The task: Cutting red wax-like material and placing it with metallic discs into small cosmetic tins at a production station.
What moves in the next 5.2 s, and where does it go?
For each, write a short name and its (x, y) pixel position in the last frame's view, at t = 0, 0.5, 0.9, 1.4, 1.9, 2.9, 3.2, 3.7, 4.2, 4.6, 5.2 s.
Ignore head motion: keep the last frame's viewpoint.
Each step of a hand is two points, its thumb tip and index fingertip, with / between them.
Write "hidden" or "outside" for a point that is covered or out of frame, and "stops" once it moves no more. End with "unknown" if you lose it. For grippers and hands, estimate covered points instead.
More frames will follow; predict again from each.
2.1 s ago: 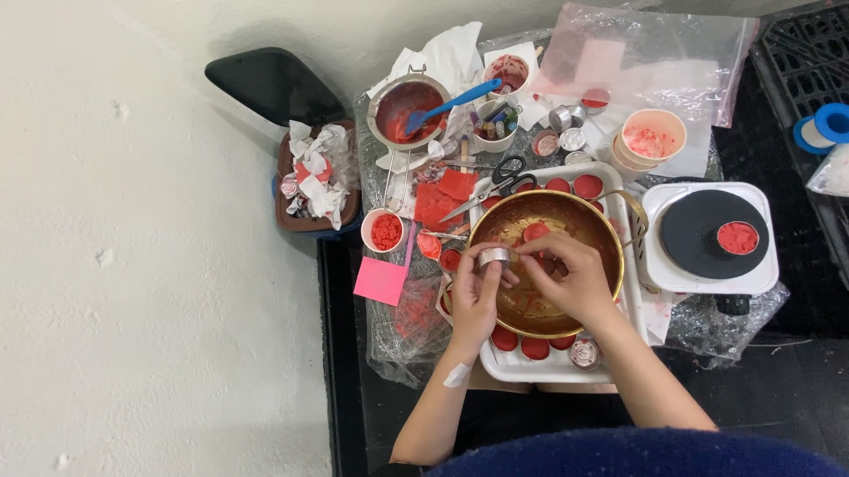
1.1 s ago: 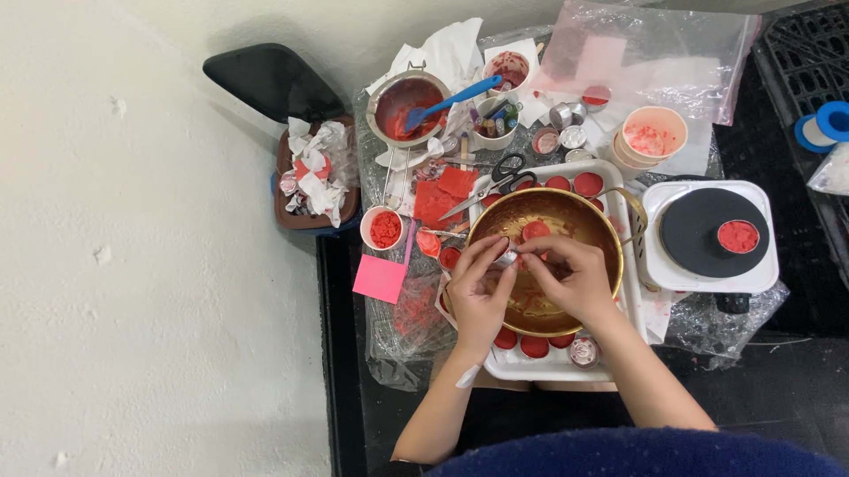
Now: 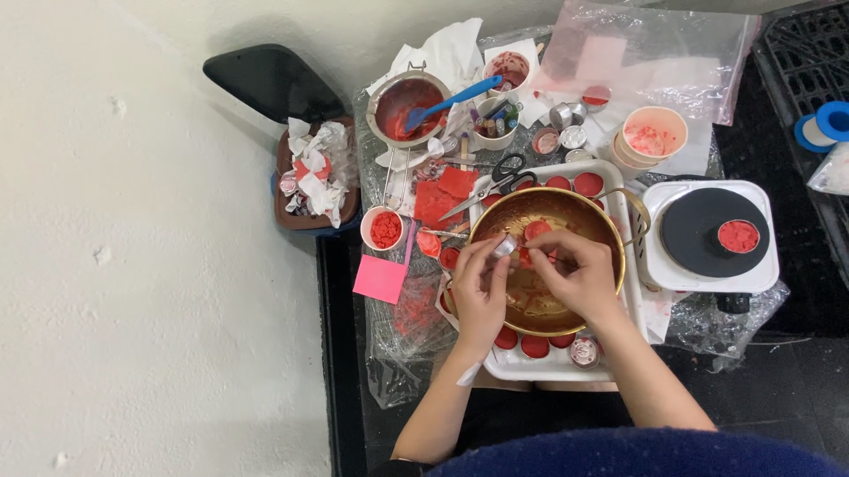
small silver tin with red wax: (504, 246) (509, 253) (507, 253) (504, 253) (502, 248) (503, 255) (521, 252) (512, 255) stops
left hand: (507, 259)/(506, 237) (513, 265)/(511, 242) (511, 263)/(509, 242) (506, 261)/(505, 243) (501, 258)/(502, 241) (493, 260)/(496, 249) (512, 264)/(504, 248) (517, 268)/(501, 259) (524, 271)/(490, 230) (528, 275)/(508, 234) (520, 269)/(505, 232)

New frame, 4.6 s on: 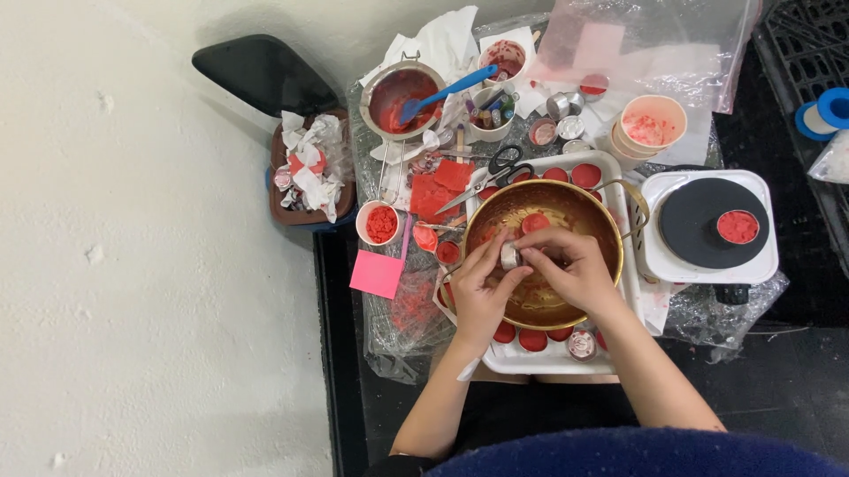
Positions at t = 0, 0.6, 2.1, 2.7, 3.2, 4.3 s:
left hand: (528, 269)/(506, 226) (519, 262)/(504, 225) (523, 262)/(508, 228) (524, 267)/(507, 232) (513, 260)/(496, 229) (509, 257)/(504, 241)
right hand: (528, 254)/(521, 243) (533, 250)/(528, 240) (531, 255)/(524, 244) (535, 241)/(530, 228) (527, 243)/(533, 238) (529, 256)/(523, 247)

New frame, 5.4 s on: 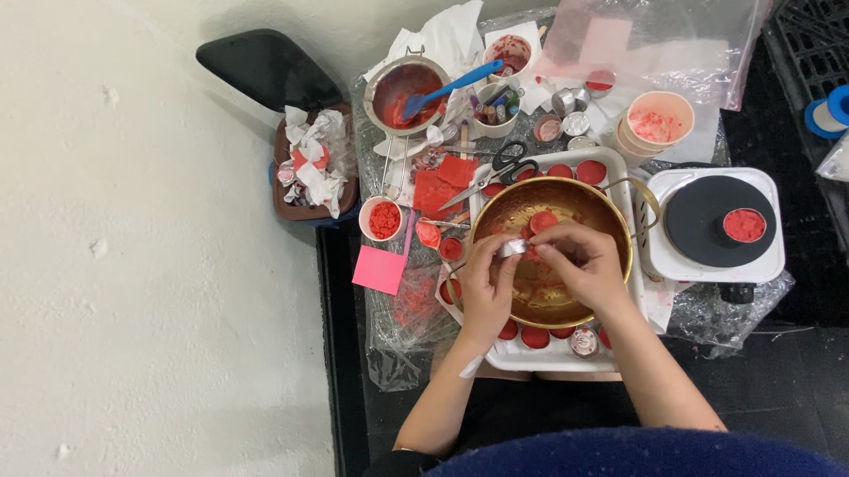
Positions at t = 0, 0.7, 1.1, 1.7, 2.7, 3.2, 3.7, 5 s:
small silver tin with red wax: (512, 248) (507, 247) (499, 243) (457, 246) (389, 254) (389, 252) (483, 239) (521, 240)
pink tweezers: (410, 232) (410, 232) (410, 232) (410, 232) hidden hidden (550, 223) (592, 244)
left hand: (516, 254)/(511, 236) (512, 254)/(506, 237) (499, 251)/(498, 233) (451, 256)/(456, 238) (387, 263)/(387, 249) (385, 261)/(388, 246) (486, 251)/(481, 233) (525, 248)/(523, 228)
right hand: (541, 250)/(536, 241) (539, 247)/(533, 238) (539, 240)/(537, 236) (546, 242)/(548, 230) (422, 248)/(402, 243) (432, 242)/(414, 237) (546, 234)/(545, 214) (571, 237)/(563, 237)

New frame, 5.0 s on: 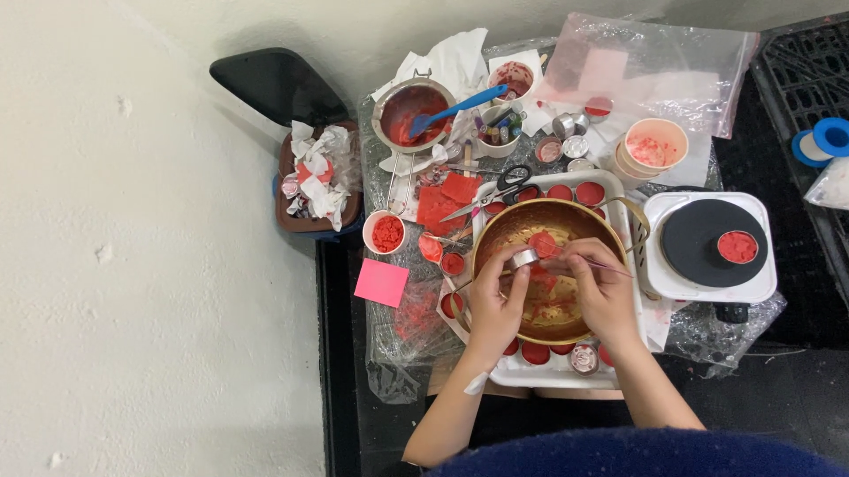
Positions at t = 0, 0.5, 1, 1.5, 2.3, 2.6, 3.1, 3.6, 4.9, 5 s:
small silver tin with red wax: (523, 258) (521, 262) (521, 262) (517, 263) (514, 264) (514, 266) (514, 268) (512, 266) (515, 273) (515, 274)
pink tweezers: (593, 264) (594, 266) (588, 268) (580, 272) (581, 279) (577, 279) (579, 278) stops
right hand: (571, 256)/(563, 256) (571, 258)/(559, 258) (571, 259)/(558, 262) (566, 266)/(554, 269) (562, 273)/(553, 272) stops

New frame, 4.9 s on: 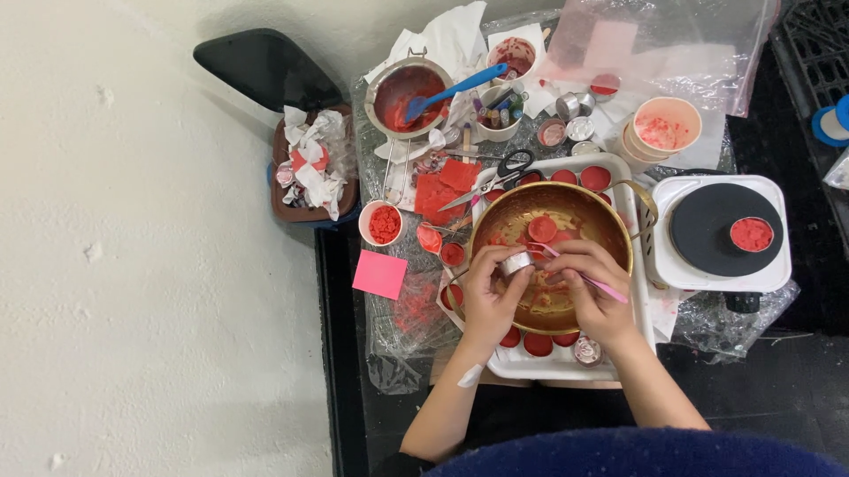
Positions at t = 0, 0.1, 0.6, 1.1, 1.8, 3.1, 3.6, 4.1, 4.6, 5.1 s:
pink tweezers: (584, 276) (585, 275) (589, 276) (588, 271) (612, 256) (584, 267) stops
right hand: (565, 268)/(554, 265) (568, 268)/(553, 265) (571, 269)/(555, 267) (570, 268)/(554, 268) (562, 257)/(590, 254) (556, 272)/(558, 262) stops

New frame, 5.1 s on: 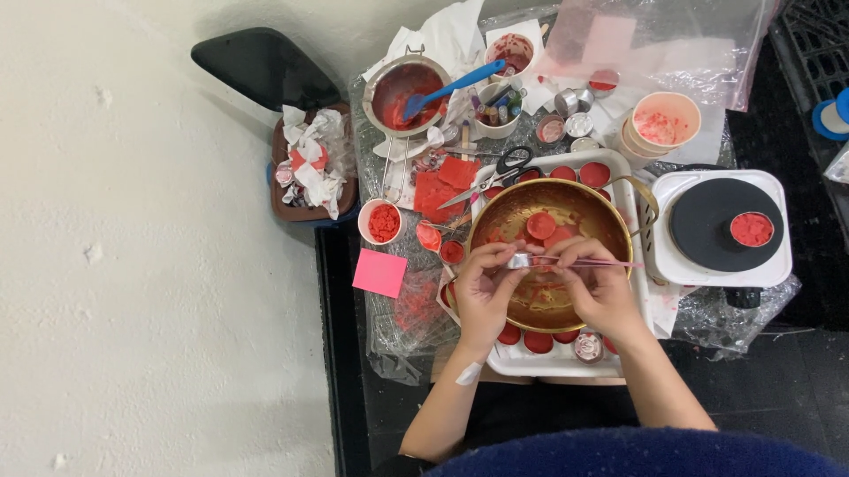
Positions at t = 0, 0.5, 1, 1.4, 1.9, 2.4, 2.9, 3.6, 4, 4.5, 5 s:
small silver tin with red wax: (520, 261) (523, 261) (526, 262) (527, 262) (523, 263) (527, 271) (542, 268) (541, 260) stops
pink tweezers: (586, 264) (587, 267) (588, 270) (589, 269) (613, 254) (596, 263) (608, 266) (599, 278) (596, 282) (593, 276) (577, 282)
left hand: (522, 271)/(511, 259) (526, 270)/(518, 256) (528, 272)/(520, 258) (531, 271)/(521, 256) (524, 267)/(523, 256) (518, 263)/(519, 257) (530, 270)/(530, 262) (526, 267)/(526, 258) (528, 269)/(520, 264) (525, 270)/(512, 254) (524, 265)/(519, 252)
right hand: (559, 268)/(561, 261) (554, 273)/(557, 266) (552, 272)/(556, 264) (551, 272)/(556, 263) (577, 249)/(578, 243) (542, 273)/(558, 254) (555, 259)/(577, 250) (550, 263)/(576, 260) (545, 264)/(574, 267) (548, 261)/(573, 260) (548, 257)/(552, 245)

